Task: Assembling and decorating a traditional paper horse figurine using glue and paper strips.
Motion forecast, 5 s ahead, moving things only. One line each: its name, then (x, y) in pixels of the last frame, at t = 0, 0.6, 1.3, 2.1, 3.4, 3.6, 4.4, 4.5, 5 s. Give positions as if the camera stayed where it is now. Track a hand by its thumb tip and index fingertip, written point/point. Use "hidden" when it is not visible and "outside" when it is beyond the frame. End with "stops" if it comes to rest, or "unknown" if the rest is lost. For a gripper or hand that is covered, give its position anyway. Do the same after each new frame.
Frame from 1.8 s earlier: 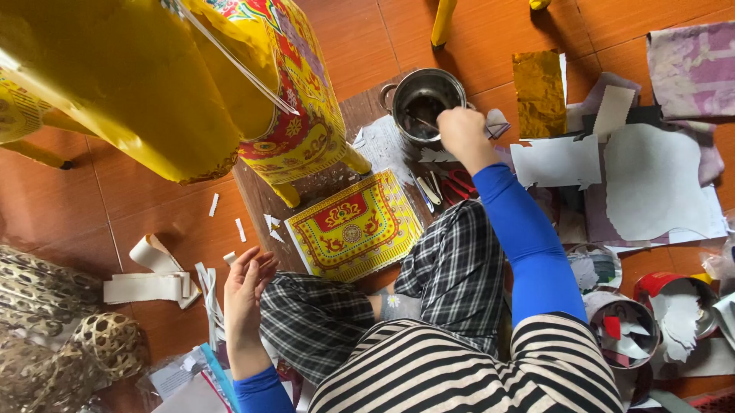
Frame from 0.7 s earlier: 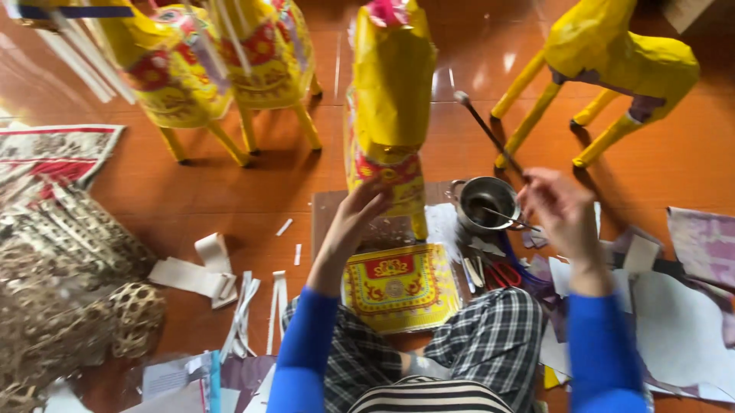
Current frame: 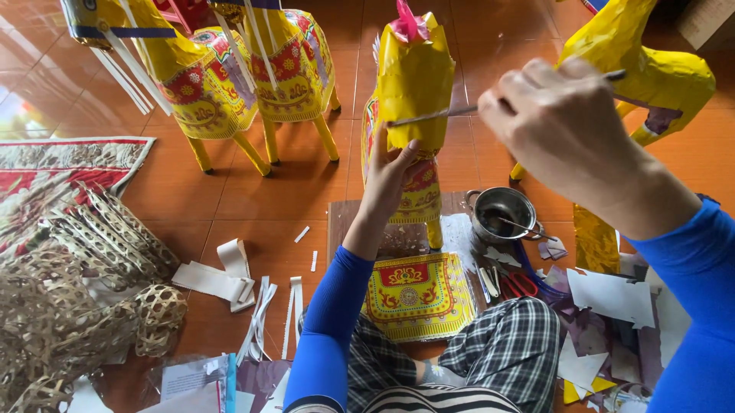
wooden glue stick: (459, 111) (465, 97) (489, 138) (536, 155) (434, 176) (436, 177) (489, 136) (521, 94) (475, 83)
left hand: (412, 143)/(392, 115) (411, 142)/(408, 122) (416, 153)/(407, 121) (416, 153)/(406, 121) (397, 146)/(400, 128) (396, 148)/(397, 127) (403, 152)/(400, 129) stops
right hand: (499, 110)/(498, 102) (483, 99)/(484, 99) (520, 147)/(518, 132) (568, 165)/(562, 149) (444, 215)/(434, 213) (445, 223)/(432, 219) (507, 135)/(511, 134) (529, 101)/(534, 102) (519, 108)/(513, 103)

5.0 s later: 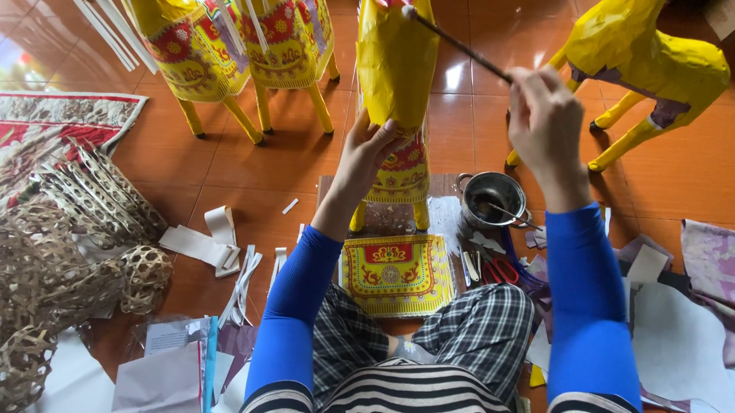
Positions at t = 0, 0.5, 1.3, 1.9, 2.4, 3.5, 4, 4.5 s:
wooden glue stick: (471, 53) (452, 134) (445, 137) (441, 139) (436, 135) (348, 62) hidden hidden
left hand: (389, 122)/(391, 98) (388, 130)/(389, 105) (360, 206)/(367, 194) (354, 152)/(366, 130) (354, 149)/(369, 128) (406, 241)/(401, 231) (402, 241)/(397, 230) (379, 248)/(377, 242)
right hand: (514, 84)/(509, 78) (473, 149)/(471, 149) (498, 239)/(497, 240) (456, 178)/(448, 169) (451, 164)/(440, 162) (393, 56)/(399, 50) (397, 63)/(402, 59) unknown

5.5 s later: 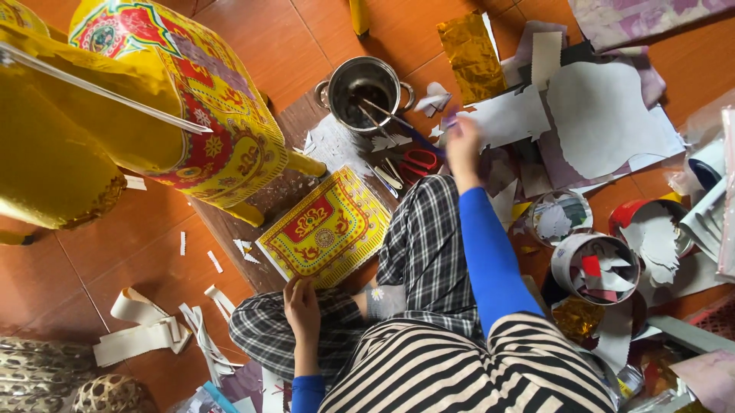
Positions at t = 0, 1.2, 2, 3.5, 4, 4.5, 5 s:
long blue paper strip: (442, 128) (1, 374) (13, 216) (111, 173) (99, 173) (99, 172) (109, 169)
left hand: (309, 284)/(308, 278) outside outside (58, 109)/(52, 99) (51, 123)/(87, 110) (43, 123)/(76, 98) (58, 108)/(91, 96)
right hand: (454, 129)/(453, 122) (370, 136)/(361, 125) outside (119, 52)/(103, 32) (122, 48)/(89, 22) (139, 48)/(100, 18) (131, 43)/(94, 13)

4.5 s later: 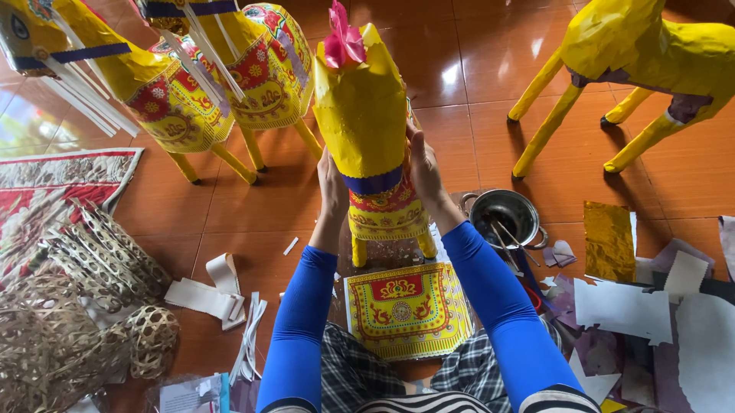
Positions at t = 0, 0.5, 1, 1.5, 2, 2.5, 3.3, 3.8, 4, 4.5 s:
long blue paper strip: (373, 184) (373, 184) (368, 188) (348, 153) stops
white fringed paper tassel: hidden hidden hidden hidden hidden hidden (235, 359) (329, 282) (375, 281) (479, 222)
white fringed paper tassel: hidden hidden hidden hidden hidden hidden (234, 365) (325, 291) (368, 287) (353, 292)
left hand: (329, 145)/(348, 140) (335, 141)/(350, 143) (327, 136)/(350, 130) (295, 202)/(314, 191) (269, 316)/(268, 316) (266, 304)/(258, 302) (254, 312)/(253, 312) (328, 274)/(326, 271) (365, 269)/(363, 267) (355, 284)/(356, 281)
right hand: (422, 134)/(399, 111) (421, 131)/(398, 108) (419, 132)/(393, 124) (464, 177)/(446, 173) (437, 318)/(440, 327) (437, 320)/(439, 318) (428, 335)/(427, 332) (354, 286)/(351, 275) (384, 263)/(384, 258) (477, 212)/(477, 210)

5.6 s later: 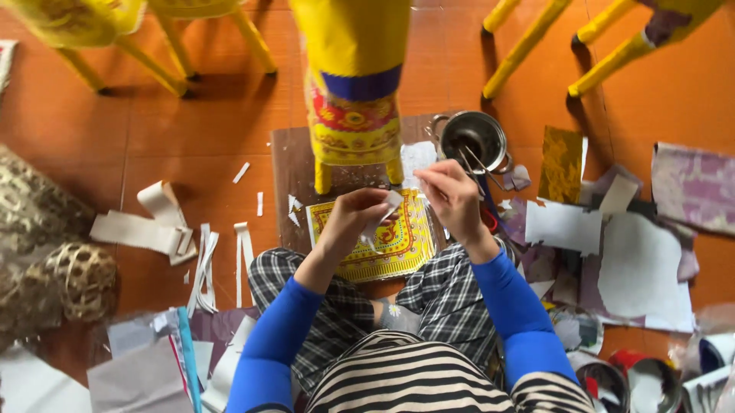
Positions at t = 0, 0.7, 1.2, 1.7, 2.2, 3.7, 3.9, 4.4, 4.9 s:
white fringed paper tassel: (430, 212) (407, 233) (399, 220) (404, 117) (379, 112) (374, 102) (379, 113) (337, 162) (337, 162)
white fringed paper tassel: (385, 212) (372, 224) (363, 237) (310, 128) (322, 108) (330, 130) (335, 133) (292, 183) (292, 183)
left hand: (384, 204)/(390, 196) (380, 217)/(388, 207) (373, 216)/(382, 201) (291, 76)/(284, 51) (307, 75)/(289, 40) (305, 97)/(286, 38) (307, 102)/(288, 45) (261, 185)/(244, 166) (324, 266)/(327, 256)
right hand: (421, 183)/(416, 175) (402, 217)/(390, 207) (409, 213)/(398, 207) (425, 47)/(417, 34) (391, 45)/(391, 15) (398, 65)/(385, 33) (404, 70)/(391, 39) (471, 192)/(473, 191) (520, 295)/(521, 294)

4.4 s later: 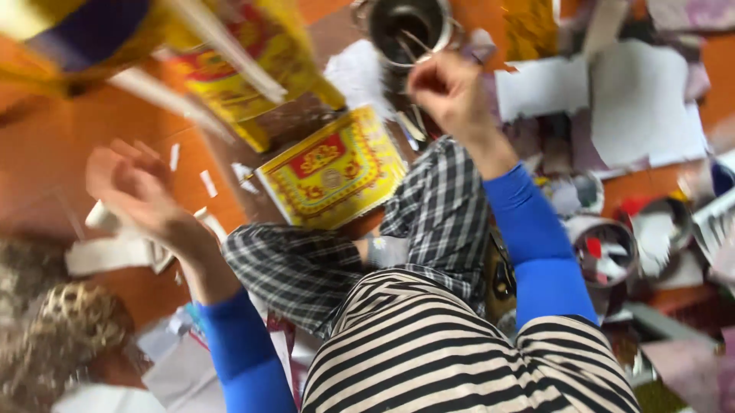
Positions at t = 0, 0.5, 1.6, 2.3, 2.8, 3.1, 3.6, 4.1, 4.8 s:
small round paper cutout: hidden hidden (542, 200) (453, 228) (373, 238) (367, 227) (366, 231) (410, 224) (379, 192)
small round paper cutout: hidden hidden hidden hidden hidden hidden (552, 205) (425, 206) (393, 167)
left hand: (150, 173)/(120, 157) (302, 221)/(303, 211) (326, 222)/(325, 214) (410, 241)/(413, 235) (369, 239)/(372, 234) (370, 231)/(367, 220) (365, 231)/(369, 224) (406, 212)/(416, 223) (379, 194)/(376, 191)
right hand: (411, 89)/(413, 88) (522, 185)/(522, 183) (538, 204)/(540, 199) (460, 223)/(458, 225) (549, 215)/(546, 209) (553, 213)/(550, 207) (553, 215)/(549, 212) (433, 209)/(435, 205) (399, 162)/(396, 162)

